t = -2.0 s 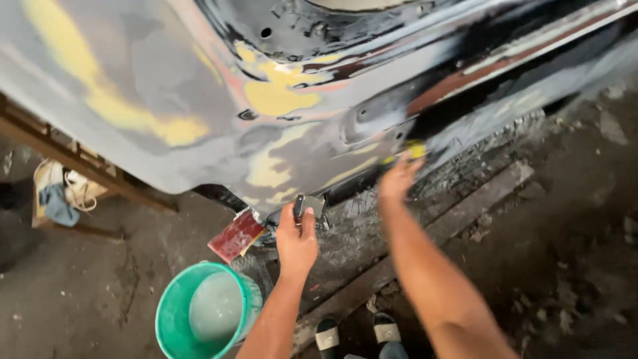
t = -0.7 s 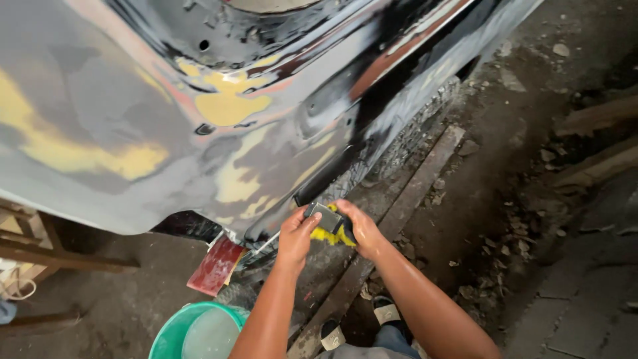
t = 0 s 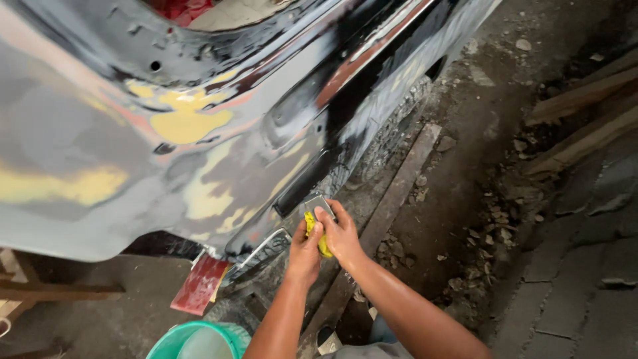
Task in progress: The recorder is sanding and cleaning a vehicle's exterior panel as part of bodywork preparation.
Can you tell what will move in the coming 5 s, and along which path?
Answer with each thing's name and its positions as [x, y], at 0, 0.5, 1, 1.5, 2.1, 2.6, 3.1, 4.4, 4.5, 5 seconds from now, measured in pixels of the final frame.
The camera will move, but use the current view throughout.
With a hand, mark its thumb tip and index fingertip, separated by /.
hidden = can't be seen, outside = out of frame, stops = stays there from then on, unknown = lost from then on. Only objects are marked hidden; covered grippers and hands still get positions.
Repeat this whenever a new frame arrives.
yellow cloth: [317, 234] [357, 155] [372, 71] [381, 54] [392, 15] [373, 59] [398, 24] [396, 30] stops
dark gray sanding block: [318, 208] [360, 146] [394, 108] [409, 107] [398, 119] [387, 120] [366, 105] [342, 139] [343, 138] [345, 133]
left hand: [315, 224]/[319, 214] [375, 152]/[362, 149] [367, 77]/[376, 54] [385, 73]/[397, 50] [395, 39]/[409, 9] [376, 78]/[385, 51] [390, 25]/[396, 6] [389, 26]/[393, 11] stops
right hand: [320, 209]/[320, 205] [362, 149]/[359, 147] [396, 103]/[394, 104] [410, 103]/[407, 105] [398, 115]/[400, 117] [392, 115]/[391, 118] [366, 101]/[371, 101] [340, 131]/[349, 125] [347, 126]/[351, 124] [338, 129]/[342, 128]

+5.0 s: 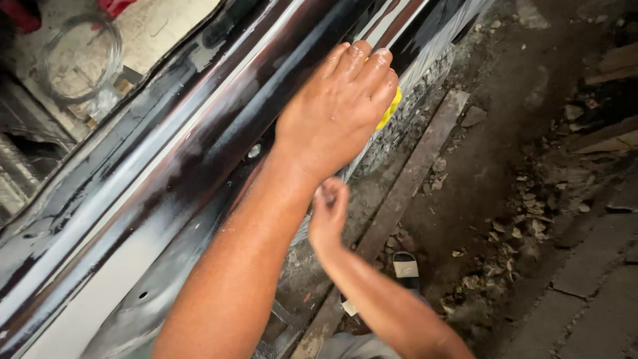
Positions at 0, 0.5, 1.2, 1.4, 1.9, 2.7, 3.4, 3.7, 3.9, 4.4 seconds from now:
yellow cloth: [390, 108] [392, 108] [398, 101] [403, 96] [389, 74] [377, 82] [375, 73] [386, 59] [437, 27] [412, 53]
dark gray sanding block: [328, 194] [319, 211] [358, 147] [368, 129] [394, 86] [410, 78] [395, 84] [370, 109] [395, 81] [394, 82]
left hand: [374, 99]/[383, 72] [378, 99]/[387, 73] [383, 95]/[390, 67] [388, 93]/[393, 65] [373, 81]/[378, 42] [364, 93]/[365, 56] [356, 74]/[349, 51] [366, 69]/[364, 54] [418, 30]/[415, 24] [397, 46]/[387, 52]
right hand: [317, 190]/[324, 185] [319, 198]/[324, 188] [337, 159]/[351, 144] [374, 95]/[391, 85] [389, 83]/[397, 77] [395, 78]/[411, 63] [383, 85]/[396, 74] [360, 107]/[371, 92] [377, 87]/[387, 73] [382, 85]/[394, 69]

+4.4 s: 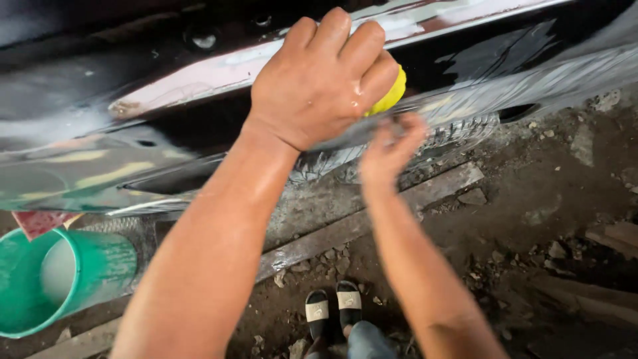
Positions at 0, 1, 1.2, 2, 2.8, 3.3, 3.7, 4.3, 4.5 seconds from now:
yellow cloth: [390, 91] [380, 87] [378, 85] [383, 90] [387, 93] [455, 77] [455, 66] [459, 65] [456, 70]
dark gray sanding block: [396, 128] [386, 143] [384, 146] hidden hidden hidden hidden hidden hidden
left hand: [379, 74]/[364, 72] [362, 72]/[356, 62] [361, 75]/[357, 65] [363, 76]/[359, 70] [369, 80]/[362, 71] [422, 64]/[422, 57] [436, 56]/[435, 45] [438, 58]/[440, 44] [436, 63]/[441, 49]
right hand: [383, 122]/[403, 115] [292, 157]/[312, 136] [374, 139]/[388, 136] [322, 166]/[320, 166] [365, 147]/[362, 148] [349, 151]/[339, 144] [422, 129]/[405, 120] [463, 109]/[454, 118] [353, 139]/[353, 146]

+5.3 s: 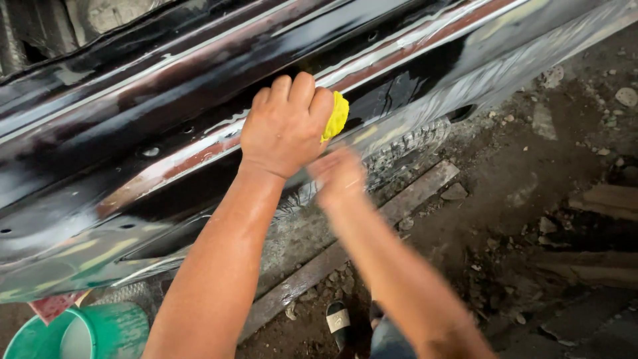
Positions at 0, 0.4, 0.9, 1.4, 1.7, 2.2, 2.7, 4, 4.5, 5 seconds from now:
yellow cloth: [336, 116] [333, 117] [331, 116] [332, 114] [335, 112] [333, 116] [333, 116] [425, 29] [432, 30] [440, 31]
dark gray sanding block: hidden hidden [386, 123] [415, 104] [402, 113] [379, 127] [398, 122] [466, 44] hidden hidden
left hand: [320, 115]/[317, 104] [319, 118]/[316, 105] [315, 121]/[311, 105] [317, 112]/[313, 103] [318, 112]/[314, 105] [314, 115]/[312, 107] [315, 114]/[311, 107] [413, 25]/[411, 20] [420, 28]/[418, 21] [424, 27]/[423, 20]
right hand: [341, 148]/[332, 154] [311, 163]/[307, 169] [367, 125]/[380, 117] [399, 105]/[415, 93] [258, 177]/[281, 152] [363, 133]/[378, 119] [383, 125]/[395, 112] [475, 36]/[477, 37] [416, 91]/[406, 92] [372, 124]/[358, 116]

